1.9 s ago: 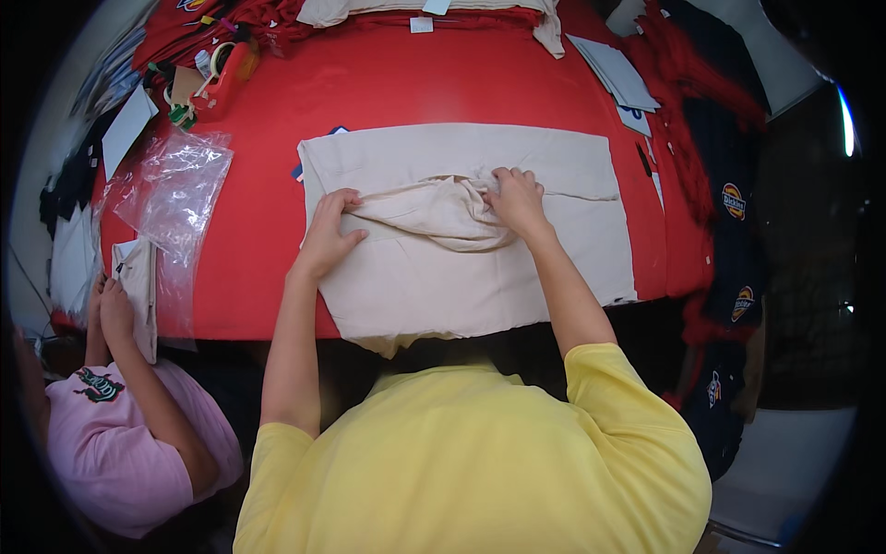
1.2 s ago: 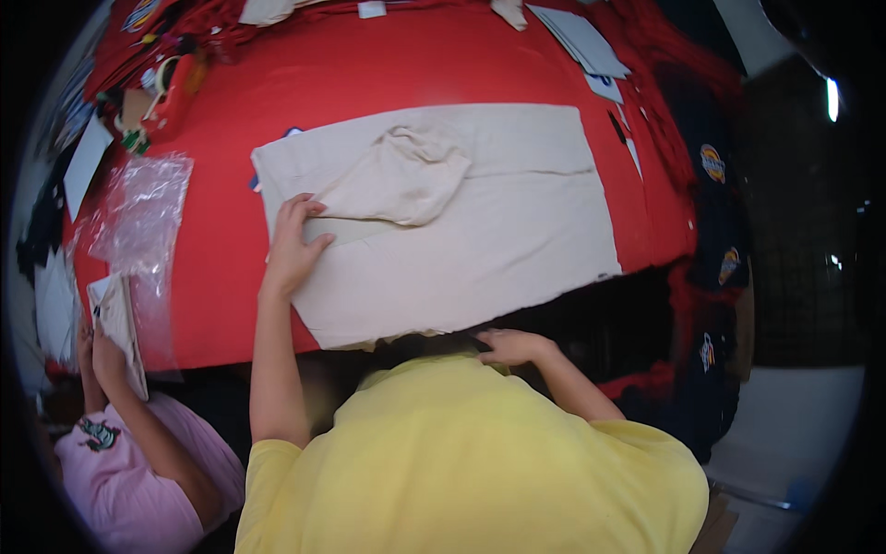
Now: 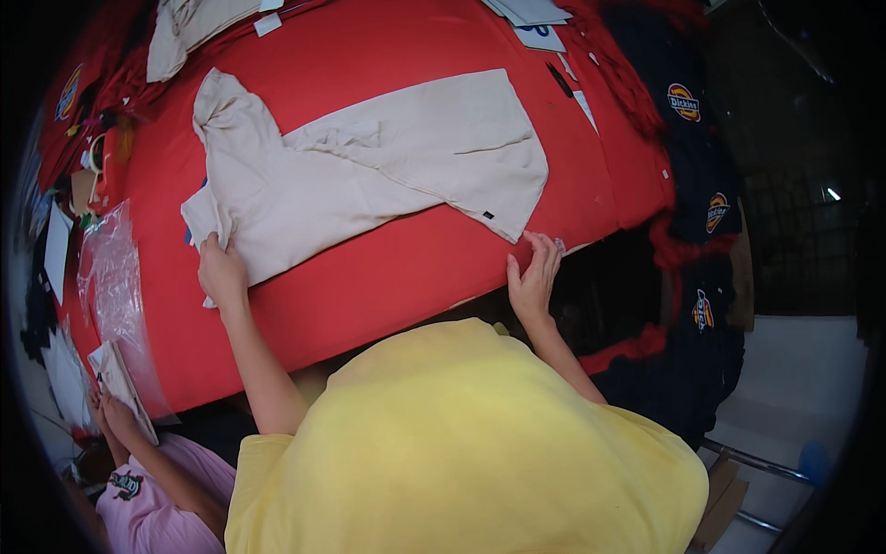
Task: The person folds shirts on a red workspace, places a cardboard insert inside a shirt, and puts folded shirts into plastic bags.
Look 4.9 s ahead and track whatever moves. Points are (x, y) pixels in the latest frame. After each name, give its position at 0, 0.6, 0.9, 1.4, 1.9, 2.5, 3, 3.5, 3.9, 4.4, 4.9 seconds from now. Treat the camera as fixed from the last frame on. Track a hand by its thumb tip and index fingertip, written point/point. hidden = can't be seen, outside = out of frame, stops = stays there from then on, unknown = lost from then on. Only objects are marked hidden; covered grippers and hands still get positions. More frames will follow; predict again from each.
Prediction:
beige shirt with navy hang tag: (363, 180) (374, 166) (371, 177) (374, 163) (380, 160) (368, 174) (370, 179) (369, 179) (362, 183) (323, 192) (329, 190)
black thread snips: (559, 80) (559, 80) (559, 80) (559, 80) (559, 80) (554, 77) (531, 100) (537, 83) (565, 81) (555, 74) (555, 74)
left hand: (227, 240)/(212, 235) (214, 247)/(210, 254) (213, 249)/(208, 255) (215, 248)/(211, 256) (246, 199)/(229, 183) (504, 82)/(508, 91) (501, 77)/(503, 90) (499, 70)/(502, 84) (307, 366)/(310, 386) (235, 274)/(214, 257) (231, 243)/(208, 232)
right hand: (513, 257)/(525, 235) (511, 85)/(522, 89) (550, 86)/(554, 95) (517, 100)/(520, 99) (535, 91)/(539, 95) (552, 82)/(561, 75) (523, 100)/(524, 100) (530, 82)/(536, 81) (515, 65)/(516, 58) (235, 110)/(215, 112) (263, 106)/(249, 90)

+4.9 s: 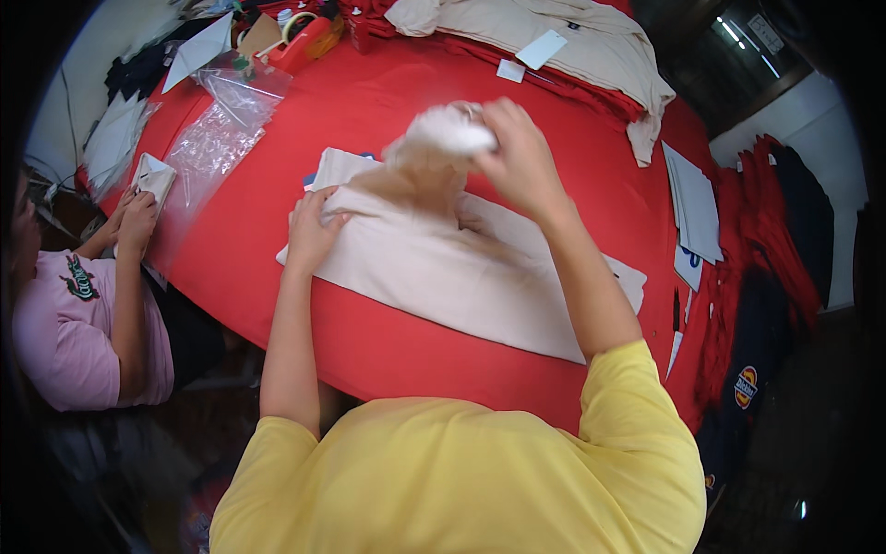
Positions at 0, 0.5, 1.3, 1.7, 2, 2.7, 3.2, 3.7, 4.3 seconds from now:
beige shirt with navy hang tag: (450, 256) (475, 262) (477, 266) (481, 268) (456, 254) (443, 251) (379, 215) (420, 244) (484, 260)
left hand: (342, 217)/(333, 189) (329, 211)/(345, 183) (329, 196)/(333, 177) (471, 251)/(469, 204) (520, 287)/(535, 272) (556, 311)/(558, 275) (340, 182)/(337, 172) (362, 213)/(347, 208) (423, 258)/(406, 244)
right hand: (472, 155)/(473, 129) (527, 308)/(545, 283) (572, 305)/(591, 288) (609, 338)/(631, 338) (581, 305)/(604, 295) (573, 292)/(566, 295) (576, 287)/(548, 275) (481, 241)/(508, 211) (470, 255)/(497, 216)

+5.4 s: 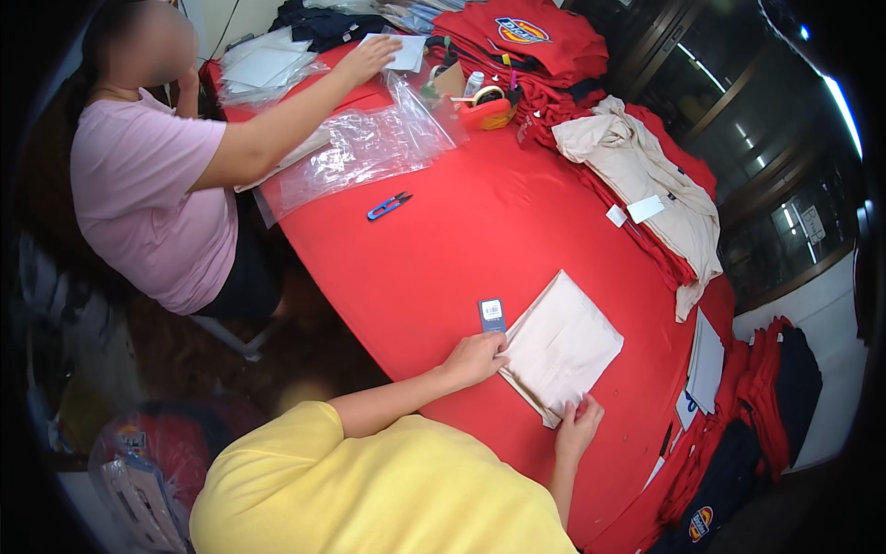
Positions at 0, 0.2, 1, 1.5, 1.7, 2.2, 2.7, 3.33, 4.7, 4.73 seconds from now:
beige shirt with navy hang tag: (561, 346) (559, 344) (555, 343) (555, 342) (555, 341) (560, 342) (570, 344) (530, 340) (512, 346) (511, 349)
left hand: (505, 361)/(500, 348) (500, 368)/(502, 353) (494, 377)/(496, 358) (493, 374)/(495, 356) (494, 373)/(495, 354) (501, 367)/(494, 349) (505, 358)/(505, 343) (533, 260)/(530, 261) (532, 277)/(530, 272) (533, 276)/(530, 271)
right hand: (572, 403)/(579, 401) (567, 412)/(570, 414) (565, 416)/(561, 427) (563, 416)/(556, 429) (561, 415)/(556, 428) (553, 420)/(567, 433) (585, 411)/(587, 410) (596, 325)/(593, 324) (586, 339)/(587, 332) (586, 339)/(587, 332)

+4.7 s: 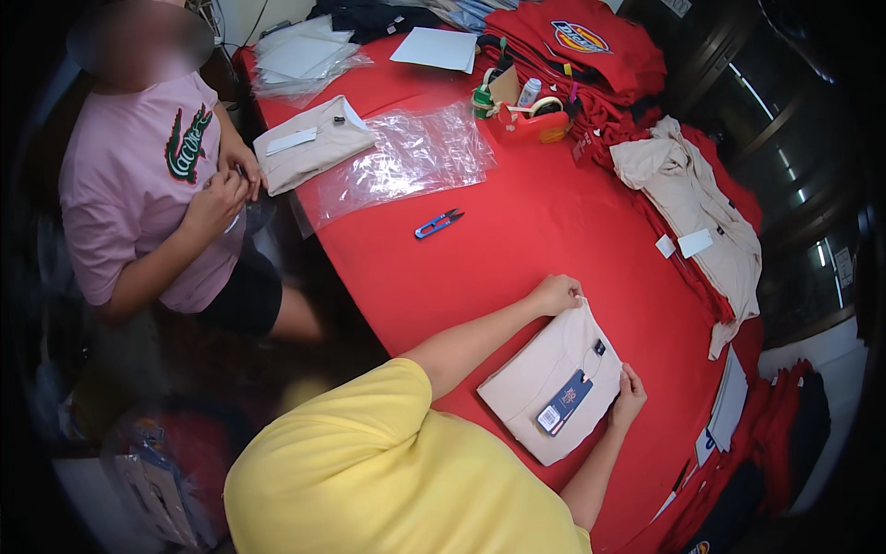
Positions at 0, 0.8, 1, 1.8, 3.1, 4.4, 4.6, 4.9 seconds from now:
beige shirt with navy hang tag: (554, 384) (583, 378) stops
blue thread snips: (439, 223) (439, 223) (439, 223) hidden hidden (459, 242) (456, 237) (377, 161)
left hand: (580, 305)/(578, 299) (330, 186)/(335, 176) (315, 159)/(318, 147) (323, 168)/(329, 151) (318, 157)/(327, 141) (332, 133)/(322, 142) (331, 133)/(323, 143) (328, 146)/(323, 146)
right hand: (624, 372)/(625, 364) (581, 283)/(578, 277) (405, 193)/(397, 187) (347, 150)/(350, 152) (346, 151)/(346, 152) (461, 237)/(474, 217) (456, 227)/(465, 220) (378, 153)/(379, 157)

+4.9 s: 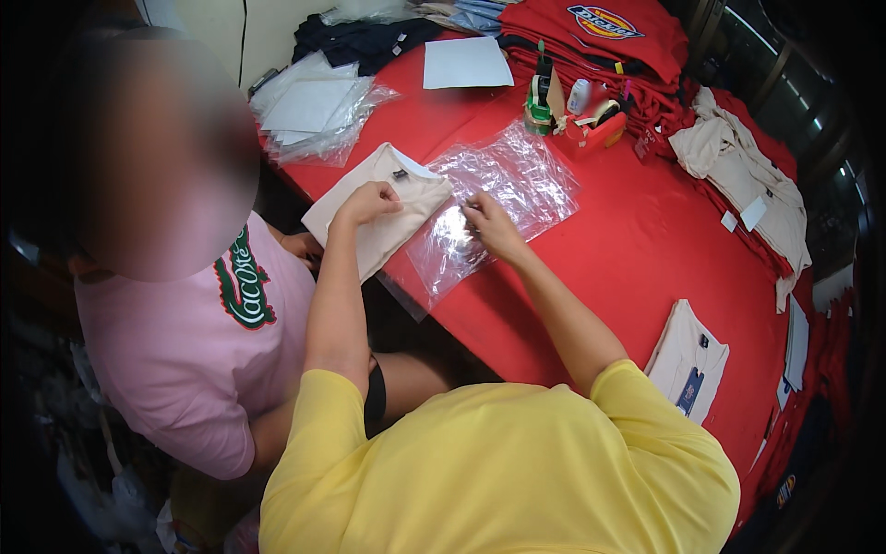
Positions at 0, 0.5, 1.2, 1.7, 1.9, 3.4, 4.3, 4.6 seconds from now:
blue thread snips: (471, 219) (413, 212) (410, 208) (397, 210) stops
right hand: (465, 208)/(466, 209) (409, 215)/(413, 212) (406, 211)/(409, 207) (393, 206)/(388, 209) stops

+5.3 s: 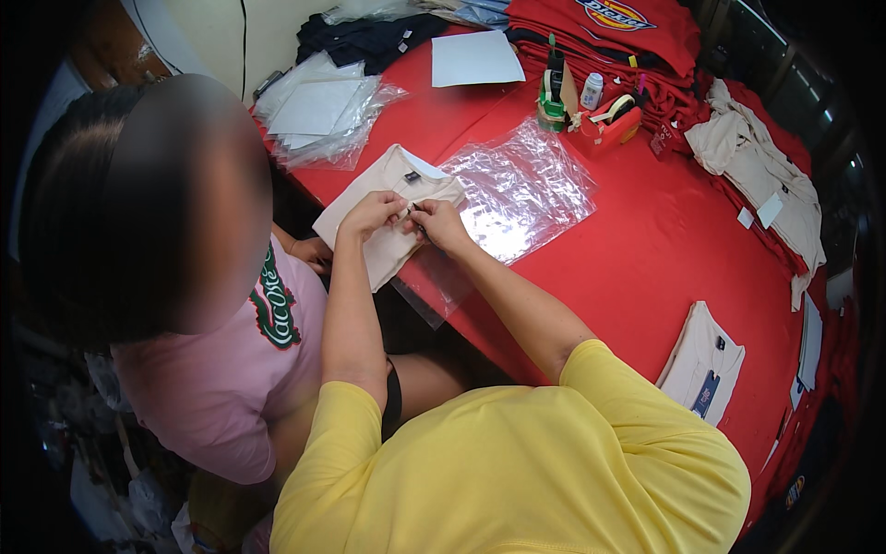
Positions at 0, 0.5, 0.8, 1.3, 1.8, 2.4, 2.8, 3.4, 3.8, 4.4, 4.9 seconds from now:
beige shirt with navy hang tag: (702, 366) (702, 366) (702, 366) (702, 366) (702, 366) (702, 366) (702, 366) (702, 366) (702, 366) (688, 379) (665, 319)
blue thread snips: (418, 216) (418, 218) (418, 218) (419, 216) (447, 219) (484, 238) (586, 221) (610, 176) stops
left hand: (406, 202)/(406, 209) (406, 205)/(407, 209) (408, 210)/(407, 214) (407, 211)/(407, 215) (407, 196)/(406, 204) (426, 223)/(421, 205) (533, 301)/(525, 268) (547, 328)/(545, 297) (573, 331)/(572, 308) (676, 315)/(680, 285) (638, 235)/(645, 226)
right hand: (411, 214)/(407, 217) (411, 210)/(407, 218) (411, 212)/(409, 218) (412, 214)/(410, 221) (439, 222)/(439, 224) (471, 233)/(469, 231) (581, 198)/(581, 191) (625, 168)/(635, 160) (720, 294)/(719, 284) (711, 347)/(716, 332) (683, 296)/(690, 279)

